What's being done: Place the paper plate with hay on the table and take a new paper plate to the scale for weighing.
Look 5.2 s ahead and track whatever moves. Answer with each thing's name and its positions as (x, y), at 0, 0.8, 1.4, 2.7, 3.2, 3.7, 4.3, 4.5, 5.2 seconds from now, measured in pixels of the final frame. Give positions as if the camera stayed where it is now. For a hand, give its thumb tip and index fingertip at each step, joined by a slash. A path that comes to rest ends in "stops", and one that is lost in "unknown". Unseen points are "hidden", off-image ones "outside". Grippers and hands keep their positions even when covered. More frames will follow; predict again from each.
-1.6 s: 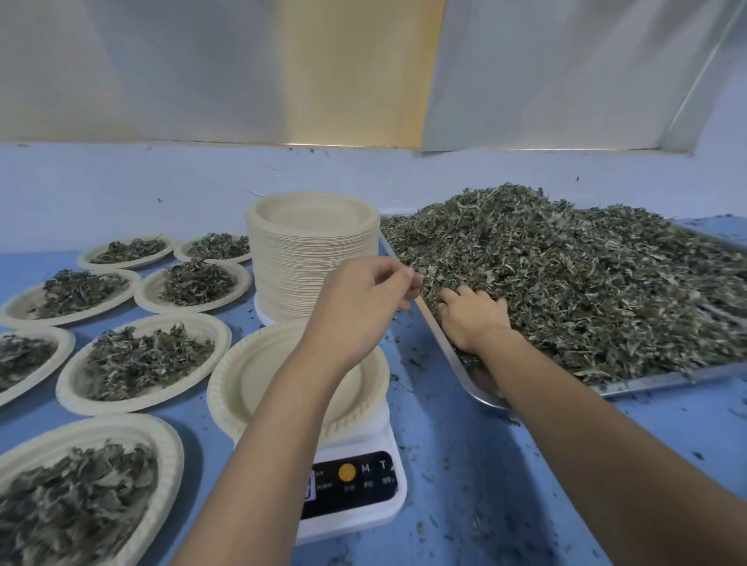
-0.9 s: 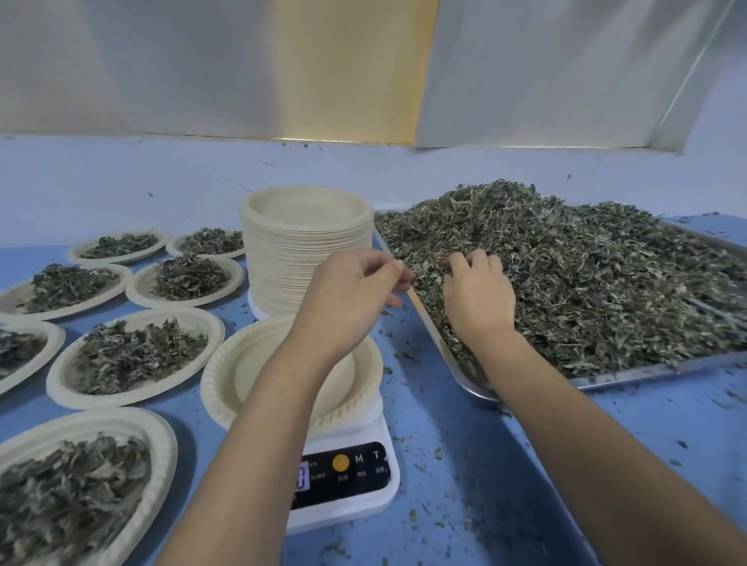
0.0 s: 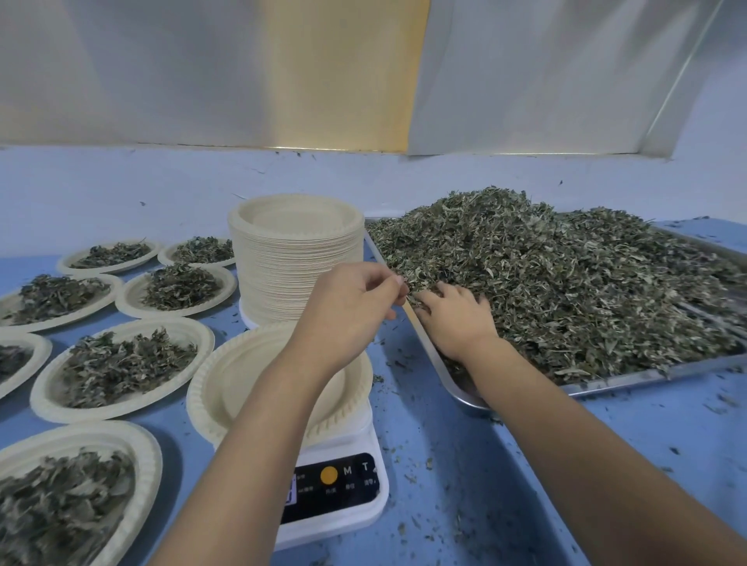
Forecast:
large handful of hay: hidden hidden (453, 298) (459, 303) (452, 276) (313, 285) (285, 323) (287, 327) (288, 349)
left hand: (395, 273)/(412, 293) (380, 282)/(405, 281) (421, 279)/(418, 288) (447, 268)/(436, 291) (432, 243)/(440, 246) (293, 251)/(305, 249) (261, 282)/(274, 264) (264, 285)/(282, 273) (237, 285)/(255, 272)
right hand: (417, 304)/(417, 294) (458, 305)/(446, 301) (481, 274)/(478, 279) (464, 289)/(455, 297) (455, 256)/(442, 252) (311, 260)/(297, 254) (288, 284)/(285, 320) (292, 276)/(282, 316) (268, 280)/(269, 293)

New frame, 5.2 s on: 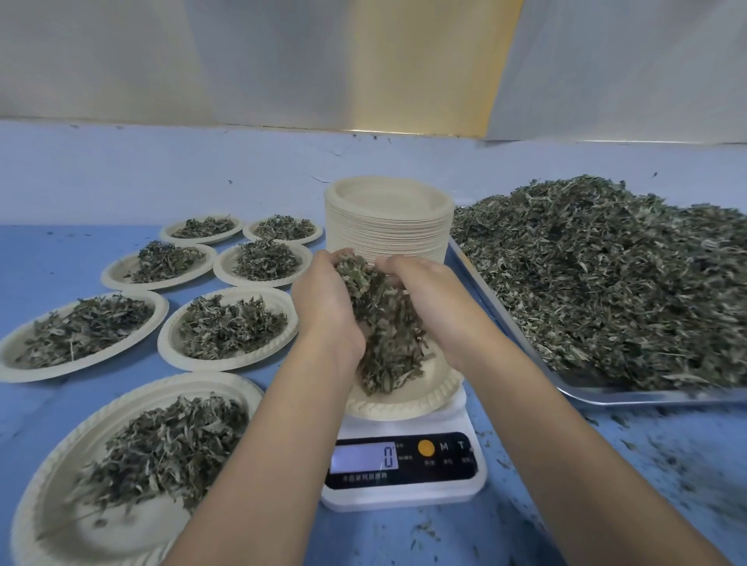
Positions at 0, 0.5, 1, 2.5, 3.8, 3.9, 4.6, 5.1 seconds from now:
large handful of hay: (384, 324) (373, 326) (372, 328) (374, 335) (380, 344) (381, 343) (383, 341) (384, 349)
left hand: (339, 260)/(359, 248) (323, 254)/(342, 244) (325, 247)/(342, 239) (308, 252)/(326, 250) (334, 251)/(356, 241) (340, 253)/(362, 244) (293, 251)/(311, 240) (298, 251)/(315, 243)
right hand: (372, 256)/(371, 270) (374, 295)/(368, 292) (385, 272)/(373, 254) (376, 302)/(371, 293) (343, 291)/(349, 266) (347, 292)/(349, 268) (364, 303)/(363, 286) (365, 290)/(356, 286)

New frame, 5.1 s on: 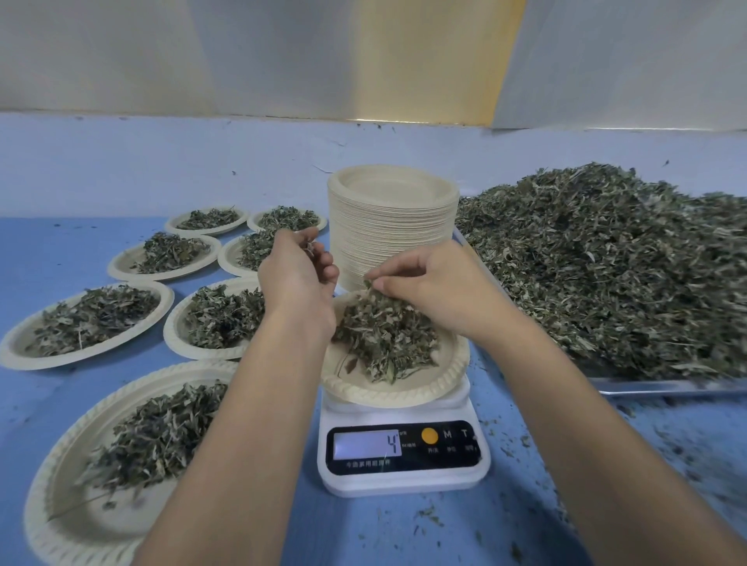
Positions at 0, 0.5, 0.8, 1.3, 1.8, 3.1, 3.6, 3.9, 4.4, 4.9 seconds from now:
left hand: (301, 241)/(319, 232) (302, 225)/(309, 243) (308, 230)/(311, 247) (329, 228)/(329, 243) (310, 231)/(312, 244) (376, 229)/(401, 241) (340, 219)/(358, 231) (340, 225)/(359, 225) (366, 228)/(392, 218) (348, 227)/(376, 215)
right hand: (369, 279)/(360, 275) (372, 271)/(368, 265) (375, 274)/(368, 268) (374, 274)/(368, 268) (378, 251)/(373, 236) (386, 259)/(371, 242) (409, 254)/(383, 257) (381, 261)/(372, 247) (360, 267)/(357, 244) (387, 256)/(382, 239)

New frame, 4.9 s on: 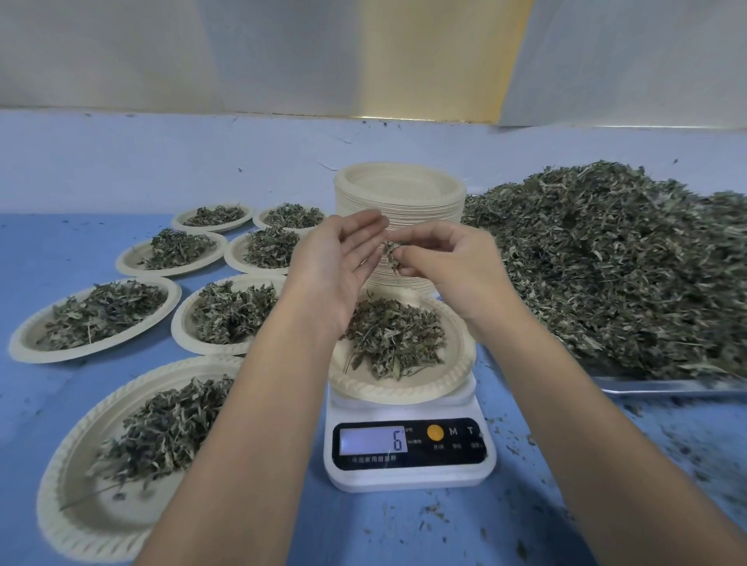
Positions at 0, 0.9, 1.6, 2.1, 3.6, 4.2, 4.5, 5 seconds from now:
small handful of hay: hidden hidden hidden hidden (542, 276) (455, 235) (396, 242) (387, 251)
left hand: (354, 224)/(383, 212) (378, 224)/(404, 219) (385, 218)/(415, 215) (490, 223)/(518, 219) (517, 254)/(522, 256) (429, 225)/(466, 210) (352, 220)/(393, 209) (369, 235)/(382, 217)
right hand: (394, 253)/(389, 236) (415, 243)/(393, 249) (420, 236)/(401, 244) (517, 257)/(500, 263) (551, 268)/(571, 256) (464, 241)/(486, 235) (405, 247)/(410, 239) (384, 258)/(379, 250)

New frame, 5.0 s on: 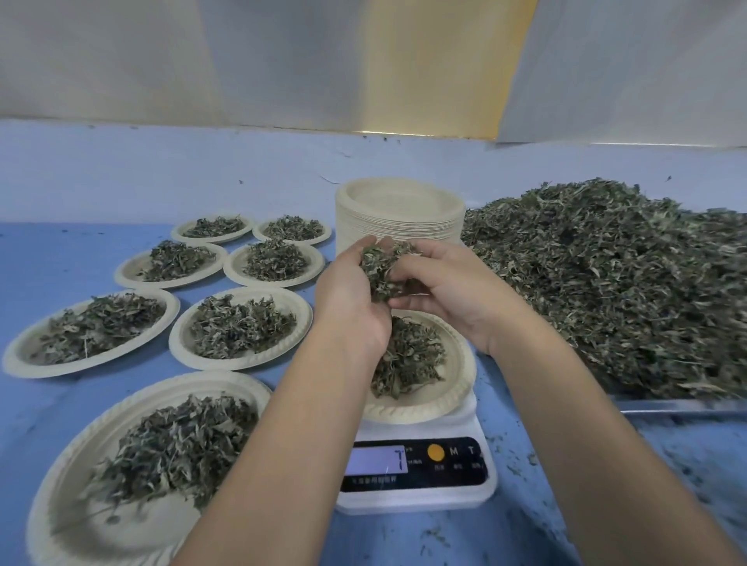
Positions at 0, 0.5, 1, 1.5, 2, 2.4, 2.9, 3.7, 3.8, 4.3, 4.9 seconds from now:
small handful of hay: (388, 267) (392, 266) (363, 269) (343, 265) (345, 266) (375, 257) (507, 274) hidden hidden hidden hidden
left hand: (370, 251)/(383, 234) (383, 233)/(381, 237) (349, 246)/(357, 245) (341, 241)/(347, 241) (341, 241)/(346, 241) (369, 229)/(379, 224) (499, 244)/(501, 240) (580, 266)/(590, 275) unknown
right hand: (385, 275)/(380, 267) (378, 279)/(368, 258) (383, 244)/(374, 254) (393, 287)/(374, 281) (412, 298)/(375, 280) (410, 304)/(390, 287) (513, 254)/(512, 252) (563, 284)/(561, 258) unknown

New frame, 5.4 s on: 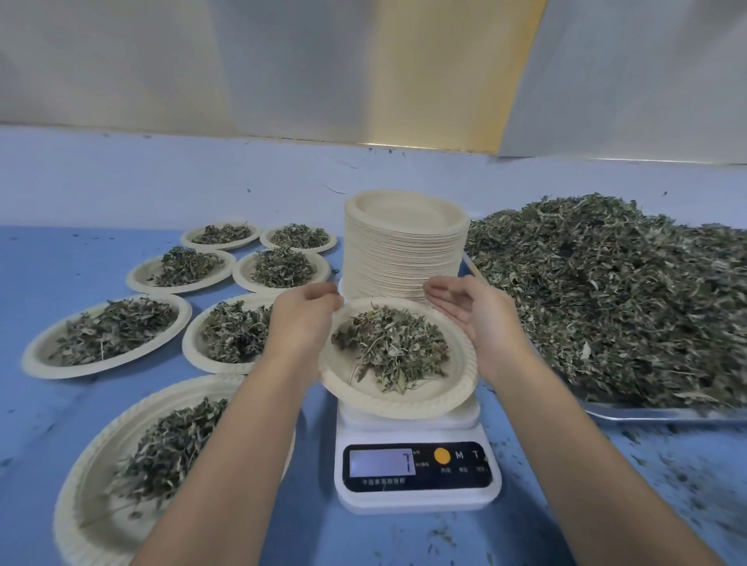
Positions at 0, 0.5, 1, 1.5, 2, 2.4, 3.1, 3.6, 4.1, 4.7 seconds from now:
paper plate for hay: (397, 357) (263, 327) (63, 387) outside (3, 476) outside stops
large handful of hay: (392, 345) (263, 315) (75, 371) (33, 448) (54, 449) (3, 457) stops
empty paper plate: (407, 214) (407, 214) (407, 214) (407, 214) (407, 214) (407, 214) (407, 214) (407, 211) (406, 206) (381, 214)
left hand: (337, 300)/(339, 285) (211, 293)/(218, 273) outside/(7, 275) outside outside/(21, 258) (145, 248)/(166, 238) (325, 243)/(342, 232) (329, 250)/(346, 237) (333, 252)/(351, 240) (314, 237)/(321, 241)
right hand: (445, 290)/(429, 281) (324, 297)/(318, 295) (150, 340)/(163, 342) (66, 394)/(97, 386) (59, 398)/(99, 384) (188, 303)/(172, 309) (389, 213)/(382, 217) (391, 220)/(387, 225) (400, 214)/(385, 209) (380, 242)/(381, 213)

